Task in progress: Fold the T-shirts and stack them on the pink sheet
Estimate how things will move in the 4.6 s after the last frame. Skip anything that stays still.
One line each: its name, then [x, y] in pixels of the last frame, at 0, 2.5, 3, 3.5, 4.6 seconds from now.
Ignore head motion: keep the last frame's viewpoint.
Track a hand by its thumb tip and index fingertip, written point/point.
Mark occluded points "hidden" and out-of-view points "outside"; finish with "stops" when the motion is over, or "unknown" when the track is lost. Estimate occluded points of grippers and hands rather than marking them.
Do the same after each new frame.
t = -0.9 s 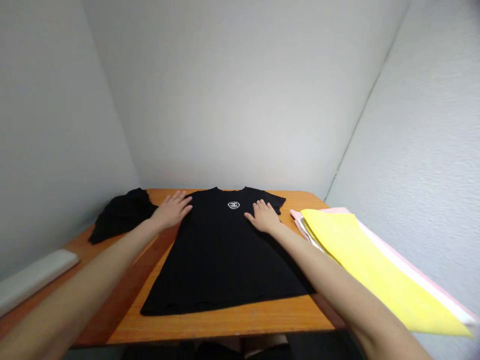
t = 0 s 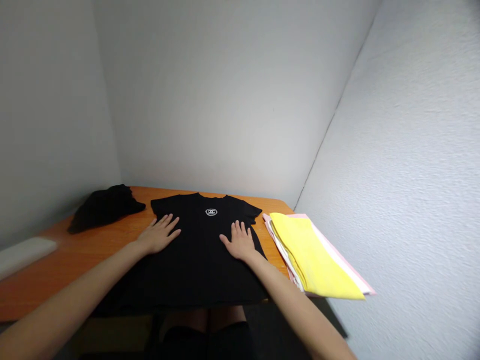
black T-shirt with white logo: [201, 250] [192, 266] [189, 269] [166, 255] [201, 251]
right hand: [222, 236]/[235, 224] [182, 196]/[181, 197] [179, 192]/[179, 192] [201, 191]/[200, 191] [199, 215]/[205, 206]

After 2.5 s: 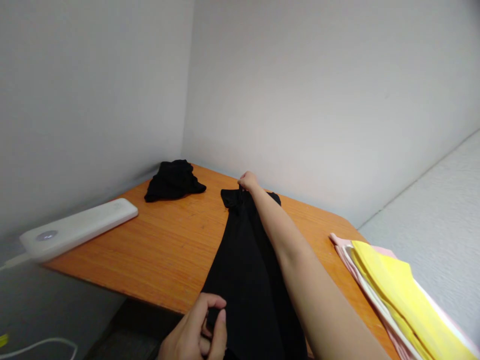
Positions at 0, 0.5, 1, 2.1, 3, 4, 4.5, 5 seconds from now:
black T-shirt with white logo: [249, 268] [250, 274] [253, 266] [315, 287] stops
right hand: [241, 184]/[240, 185] [239, 180]/[238, 179] [265, 185]/[262, 184] [260, 212]/[264, 202] [275, 252]/[280, 231] [256, 216]/[264, 206] stops

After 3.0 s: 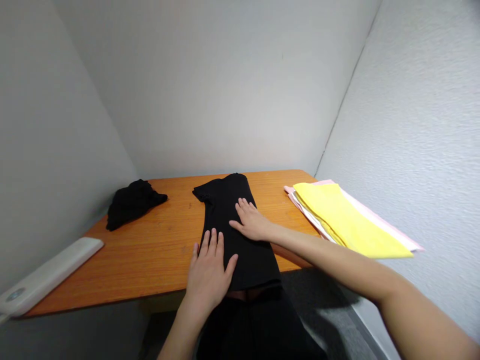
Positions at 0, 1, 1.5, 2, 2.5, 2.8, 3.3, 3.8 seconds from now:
black T-shirt with white logo: [235, 232] [235, 232] [235, 232] [235, 232] [229, 234] [224, 231] [225, 228] [224, 226]
right hand: [229, 221]/[234, 204] [216, 200]/[223, 189] stops

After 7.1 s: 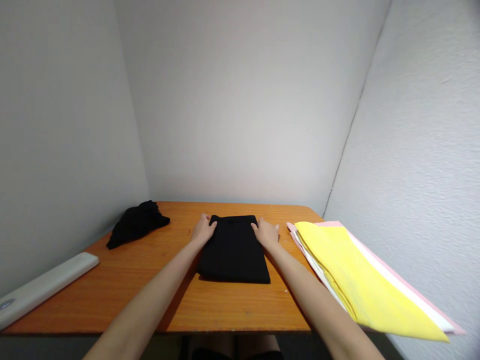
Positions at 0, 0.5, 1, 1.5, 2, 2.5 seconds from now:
black T-shirt with white logo: [234, 248] [235, 256] [232, 260] [232, 290] [242, 296] [355, 247]
left hand: [215, 222]/[213, 218] [235, 238]/[232, 228] [234, 241]/[231, 231] [228, 253]/[214, 249] unknown
right hand: [255, 224]/[258, 226] [236, 240]/[241, 227] [235, 243]/[240, 229] [250, 267]/[262, 252] [267, 282]/[281, 274] [384, 238]/[404, 249]

